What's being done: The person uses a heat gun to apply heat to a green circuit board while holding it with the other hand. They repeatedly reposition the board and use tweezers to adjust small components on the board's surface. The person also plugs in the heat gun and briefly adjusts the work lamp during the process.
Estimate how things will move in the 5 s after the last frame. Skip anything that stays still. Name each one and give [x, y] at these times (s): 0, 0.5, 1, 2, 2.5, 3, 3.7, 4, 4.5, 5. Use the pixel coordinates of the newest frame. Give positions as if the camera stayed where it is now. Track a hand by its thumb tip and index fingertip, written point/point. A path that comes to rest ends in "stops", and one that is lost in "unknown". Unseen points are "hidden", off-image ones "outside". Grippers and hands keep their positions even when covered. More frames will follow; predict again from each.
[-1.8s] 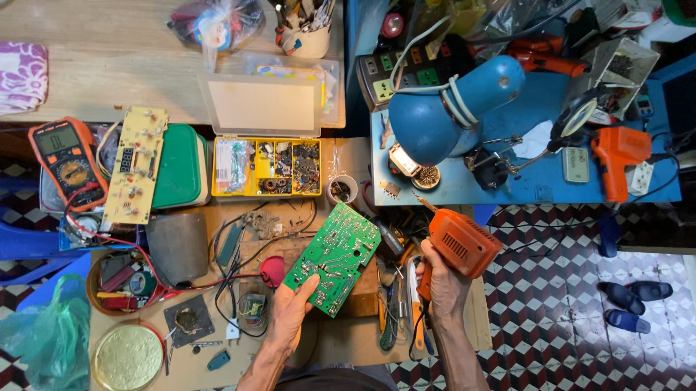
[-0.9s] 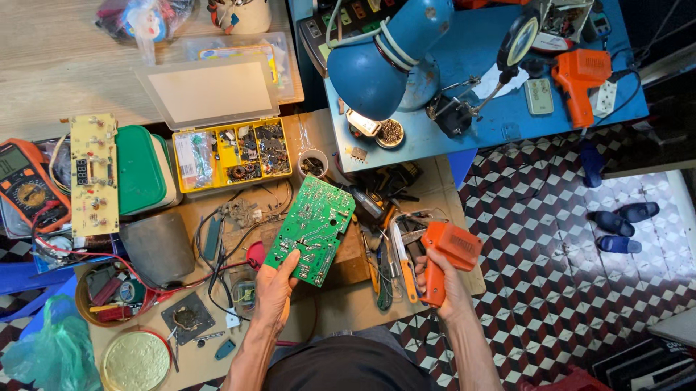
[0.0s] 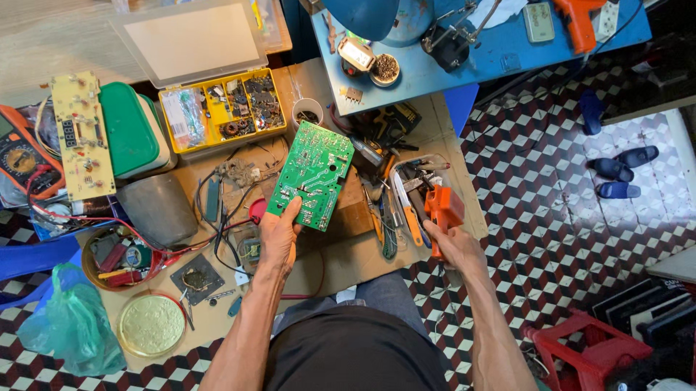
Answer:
orange soldering gun: [443, 213] [433, 198] [433, 198] [433, 198] [433, 198] [433, 198] [433, 198] [433, 198] [433, 198] [443, 198]
small black device with white label: [356, 54] [356, 54] [347, 40] [425, 55] stops
small round tin of metal shavings: [384, 70] [384, 70] [380, 65] [373, 56] [382, 57] [391, 57] [392, 64] stops
left hand: [296, 201]/[298, 190] [298, 188]/[302, 179] [292, 185]/[292, 172] [295, 184]/[295, 173] [277, 210]/[273, 218] [327, 85]/[328, 86] [342, 67]/[347, 58] [347, 76]/[351, 66] [356, 66]/[353, 54] [353, 65]/[358, 50]
right hand: [427, 224]/[441, 242] [422, 137]/[433, 129] [338, 54]/[344, 28] [363, 69]/[368, 37] [361, 49]/[361, 43] [379, 67]/[383, 76] [424, 156]/[424, 157] [458, 208]/[460, 210] [446, 238]/[449, 249] [437, 217]/[424, 231]

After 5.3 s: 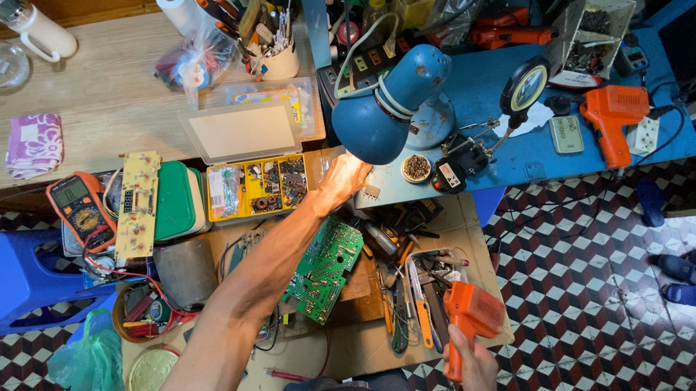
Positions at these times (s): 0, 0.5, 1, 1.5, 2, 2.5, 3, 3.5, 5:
green circuit board: [322, 269] [322, 269] [322, 269] [322, 269] [322, 269] [322, 269] [322, 269] [322, 269] [315, 255]
orange soldering gun: [471, 316] [462, 232] [431, 215] [424, 211] [425, 209] [426, 206] [427, 208] [449, 198] [312, 316]
left hand: [371, 161]/[375, 150] [380, 165]/[379, 148] [372, 177]/[386, 166] [366, 178]/[379, 170] [365, 180]/[378, 169] [369, 177]/[378, 169] [373, 175]/[380, 166] [364, 166]/[368, 157] [284, 287]/[280, 284]
right hand: [454, 330]/[453, 334] [428, 265]/[430, 249] [416, 253]/[412, 237] [413, 250]/[409, 233] [408, 251]/[407, 236] [408, 248]/[407, 234] [410, 250]/[408, 233] [428, 234]/[443, 214] [362, 313]/[369, 300]

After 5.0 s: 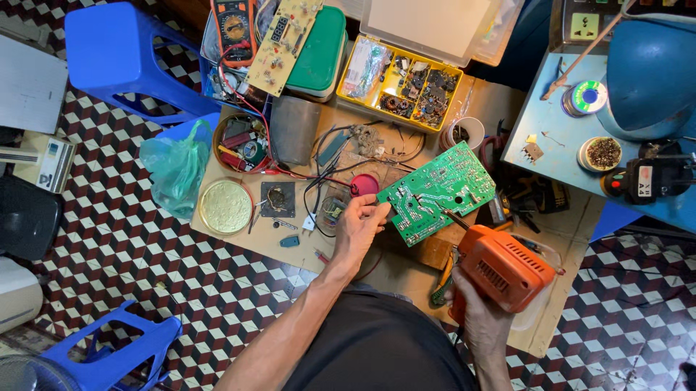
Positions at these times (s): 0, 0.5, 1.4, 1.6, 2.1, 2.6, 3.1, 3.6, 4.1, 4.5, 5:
orange soldering gun: [500, 270] [495, 272] [488, 274] [488, 276] [488, 278] stops
left hand: [385, 205]/[375, 199] [393, 204]/[388, 200] [410, 219]/[414, 217] [412, 220]/[415, 217] [412, 224]/[412, 222] stops
right hand: [457, 273]/[464, 264] [452, 274]/[459, 264] [447, 278]/[451, 271] [448, 280]/[453, 271] [448, 281]/[452, 275] [444, 282]/[445, 281] stops

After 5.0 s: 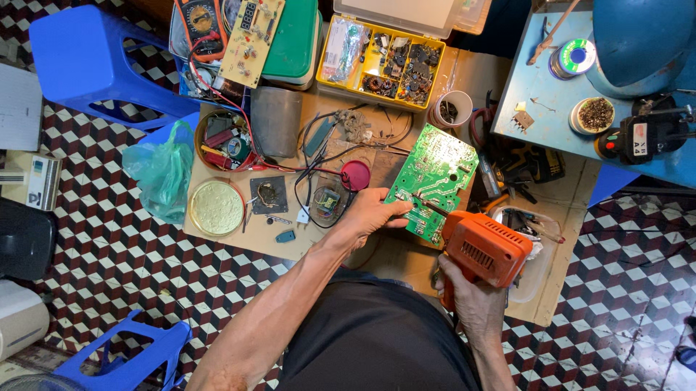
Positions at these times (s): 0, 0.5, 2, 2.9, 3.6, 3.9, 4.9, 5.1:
green circuit board: [432, 182] [432, 183] [430, 183] [417, 188] [419, 185] [421, 183] [445, 167] [444, 163]
orange soldering gun: [484, 252] [482, 252] [497, 259] [524, 289] stops
yellow-handled needle-nose pliers: hidden hidden hidden [463, 250] [452, 252] [460, 249] [513, 216] [462, 208]
left hand: [409, 203]/[408, 204] [409, 203]/[408, 204] [406, 204]/[406, 203] [388, 205]/[386, 199] [389, 203]/[386, 184] [391, 201]/[390, 190] [419, 170]/[420, 156] [421, 162]/[420, 150]
right hand: [444, 261]/[447, 259] [443, 260]/[444, 261] [453, 266]/[462, 254] [517, 310]/[553, 302] [436, 266]/[449, 266] [451, 259]/[450, 266] [512, 215]/[488, 213] [452, 218]/[437, 214]

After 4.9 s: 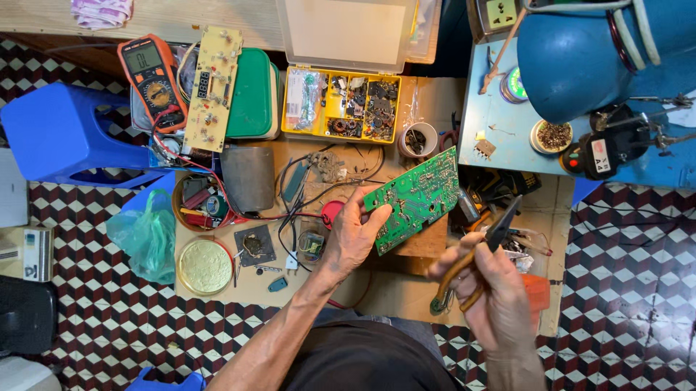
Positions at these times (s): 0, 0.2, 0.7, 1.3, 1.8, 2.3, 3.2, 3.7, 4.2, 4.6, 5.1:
green circuit board: [413, 201] [412, 198] [414, 197] [414, 195] [414, 194] [410, 193] [406, 195] [405, 197] [399, 205] [402, 199] [401, 196]
orange soldering gun: [534, 295] [534, 295] [534, 295] [534, 295] [534, 295] [534, 295] [534, 295] [534, 295] [534, 295] [521, 297] [548, 311]
yellow-handled needle-nose pliers: [478, 255] [433, 246] [413, 238] [411, 237] [411, 231] [410, 227] [409, 228] [402, 230] [460, 266] [448, 261] [448, 261]
left hand: [388, 208]/[387, 192] [388, 200]/[387, 187] [391, 200]/[391, 184] [389, 197]/[389, 183] [388, 198]/[390, 184] [386, 194]/[389, 184] [380, 201]/[376, 194] [379, 203]/[377, 192] [374, 210]/[374, 198] [378, 205]/[378, 191] [371, 204]/[371, 191]
right hand: [483, 247]/[461, 246] [429, 251]/[414, 247] [416, 245]/[396, 252] [413, 242]/[396, 252] [411, 240]/[402, 256] [404, 241]/[405, 257] [405, 241]/[401, 253] [401, 241]/[397, 257] [457, 285]/[471, 278] [510, 318]/[541, 312] [512, 280]/[523, 277]

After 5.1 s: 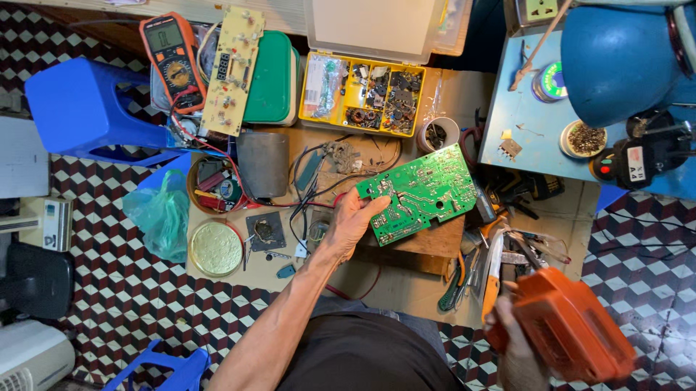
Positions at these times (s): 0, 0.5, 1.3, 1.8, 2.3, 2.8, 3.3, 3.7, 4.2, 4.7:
orange soldering gun: [563, 326] [467, 251] [465, 250] stops
right hand: [527, 291]/[539, 288] [425, 258]/[429, 257] [424, 258]/[426, 255] [423, 258]/[425, 256] [423, 259]/[425, 255] [420, 257]/[424, 262] stops

